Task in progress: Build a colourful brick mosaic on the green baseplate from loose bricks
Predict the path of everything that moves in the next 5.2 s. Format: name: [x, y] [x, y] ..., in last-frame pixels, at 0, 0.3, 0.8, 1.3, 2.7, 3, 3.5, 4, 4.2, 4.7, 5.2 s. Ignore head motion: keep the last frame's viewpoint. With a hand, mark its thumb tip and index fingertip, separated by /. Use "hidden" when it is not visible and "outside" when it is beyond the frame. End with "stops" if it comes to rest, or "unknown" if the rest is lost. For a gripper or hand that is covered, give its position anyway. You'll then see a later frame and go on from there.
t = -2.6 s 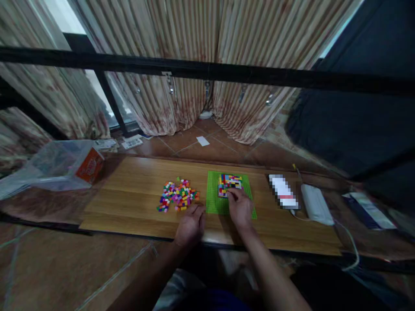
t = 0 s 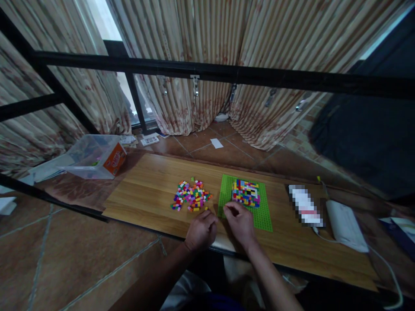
small yellow brick: [206, 208] [206, 208] [206, 208] [206, 208] [206, 208] [206, 208] [212, 210] [218, 211] [241, 202] [243, 199] [243, 199]
left hand: [213, 224]/[218, 226] [212, 223]/[218, 225] [212, 223]/[218, 225] [213, 223]/[218, 225] [215, 225]/[219, 228] [216, 235]/[219, 238] [215, 232]/[217, 236] stops
right hand: [226, 208]/[224, 208] [247, 210]/[245, 207] [246, 198]/[245, 198] [247, 199]/[246, 198] [248, 204]/[245, 199] [213, 210]/[208, 209] [205, 208]/[204, 211] [221, 209]/[219, 212] [243, 204]/[240, 203] [244, 198]/[242, 200] [242, 198]/[242, 199]

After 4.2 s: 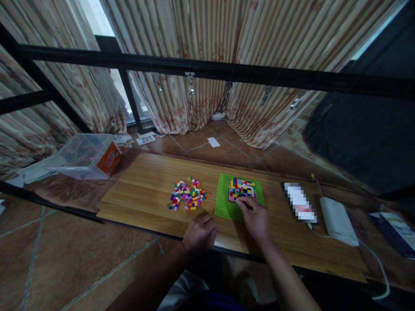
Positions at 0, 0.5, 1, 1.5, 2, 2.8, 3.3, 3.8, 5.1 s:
magenta brick: hidden hidden hidden hidden hidden hidden [203, 206] [210, 199] [217, 219]
left hand: [214, 227]/[215, 232] [214, 228]/[215, 233] [214, 228]/[215, 233] [215, 227]/[215, 232] [215, 227]/[215, 231] [216, 235]/[216, 237] [215, 235]/[217, 237] [208, 222]/[213, 227] [214, 218]/[213, 221]
right hand: [239, 202]/[236, 201] [241, 196]/[239, 198] [239, 197]/[238, 198] [244, 203]/[239, 198] [245, 204]/[239, 198] [201, 206]/[197, 203] [203, 210]/[201, 205] [212, 202]/[212, 199] [215, 221]/[212, 216]

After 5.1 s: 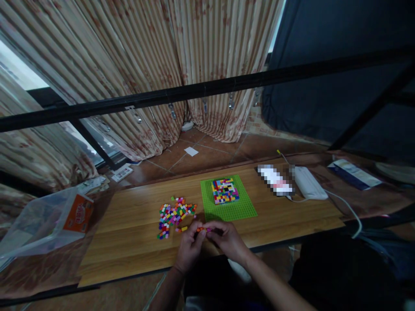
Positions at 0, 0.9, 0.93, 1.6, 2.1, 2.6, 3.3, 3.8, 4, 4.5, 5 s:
magenta brick: [208, 231] [229, 215] [231, 213] [230, 195] [230, 196] hidden hidden hidden hidden hidden hidden
small orange brick: [200, 230] [199, 226] [199, 226] [200, 226] [200, 225] [200, 226] [201, 226] [206, 224] stops
left hand: [205, 231]/[206, 233] [204, 227]/[205, 228] [204, 227]/[205, 228] [205, 227]/[206, 229] [205, 227]/[206, 229] [205, 227]/[206, 228] [205, 227]/[207, 227] [205, 228]/[208, 225] [204, 228]/[208, 225] [204, 228]/[208, 227] [203, 227]/[206, 231]
right hand: [206, 234]/[202, 230] [232, 216]/[231, 214] [234, 214]/[232, 212] [231, 196]/[229, 195] [234, 198]/[230, 192] [233, 206]/[231, 195] [232, 205]/[228, 194] [209, 227]/[202, 222] [207, 226]/[202, 221] [206, 227]/[204, 222] [211, 229]/[207, 225]

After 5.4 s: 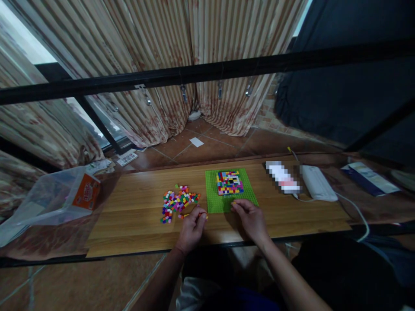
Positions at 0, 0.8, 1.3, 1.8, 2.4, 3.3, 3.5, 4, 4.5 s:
small orange brick: [232, 203] [238, 185] [241, 184] [240, 182] hidden hidden hidden hidden hidden
small orange brick: hidden hidden hidden hidden [206, 216] [206, 217] [206, 218] [222, 207] [244, 192]
right hand: [234, 204]/[233, 204] [239, 188]/[237, 187] [244, 187]/[241, 185] [239, 184]/[240, 183] [232, 197]/[229, 194] [207, 218]/[206, 224] [208, 218]/[207, 224] [223, 208]/[223, 208] [245, 194]/[243, 193]

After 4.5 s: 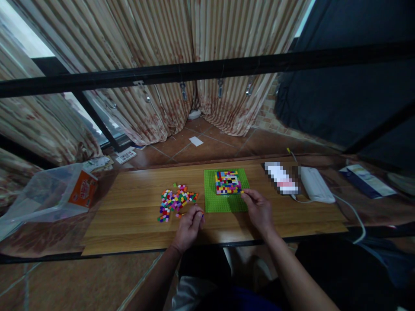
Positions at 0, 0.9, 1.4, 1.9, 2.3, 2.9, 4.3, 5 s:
small orange brick: hidden hidden hidden hidden hidden hidden [234, 203] [246, 194]
left hand: [202, 213]/[202, 219] [202, 213]/[203, 219] [202, 213]/[203, 218] [203, 214]/[204, 219] [202, 213]/[203, 218] [203, 213]/[203, 219] [203, 214]/[205, 220] [209, 218]/[208, 217]
right hand: [243, 194]/[242, 193] [241, 189]/[239, 187] [239, 187]/[239, 186] [237, 185]/[238, 186] [228, 204]/[224, 199] [222, 219]/[217, 213] [233, 206]/[233, 203] [245, 193]/[245, 191]

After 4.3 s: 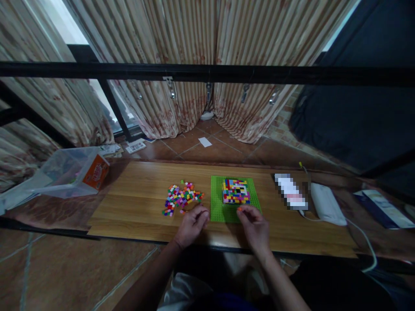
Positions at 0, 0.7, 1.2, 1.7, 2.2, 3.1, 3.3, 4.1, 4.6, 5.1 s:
small orange brick: [240, 208] [253, 201] [250, 198] [251, 196] [250, 195] hidden hidden hidden hidden hidden
red-orange brick: hidden [208, 214] [208, 214] [208, 215] [209, 214] [211, 215] [211, 215] [225, 198] [224, 198] hidden
right hand: [239, 210]/[239, 207] [252, 200]/[252, 198] [250, 199]/[249, 198] [253, 195]/[251, 195] [249, 195]/[248, 196] [212, 218]/[208, 217] [213, 216]/[210, 217] [229, 203]/[225, 200] stops

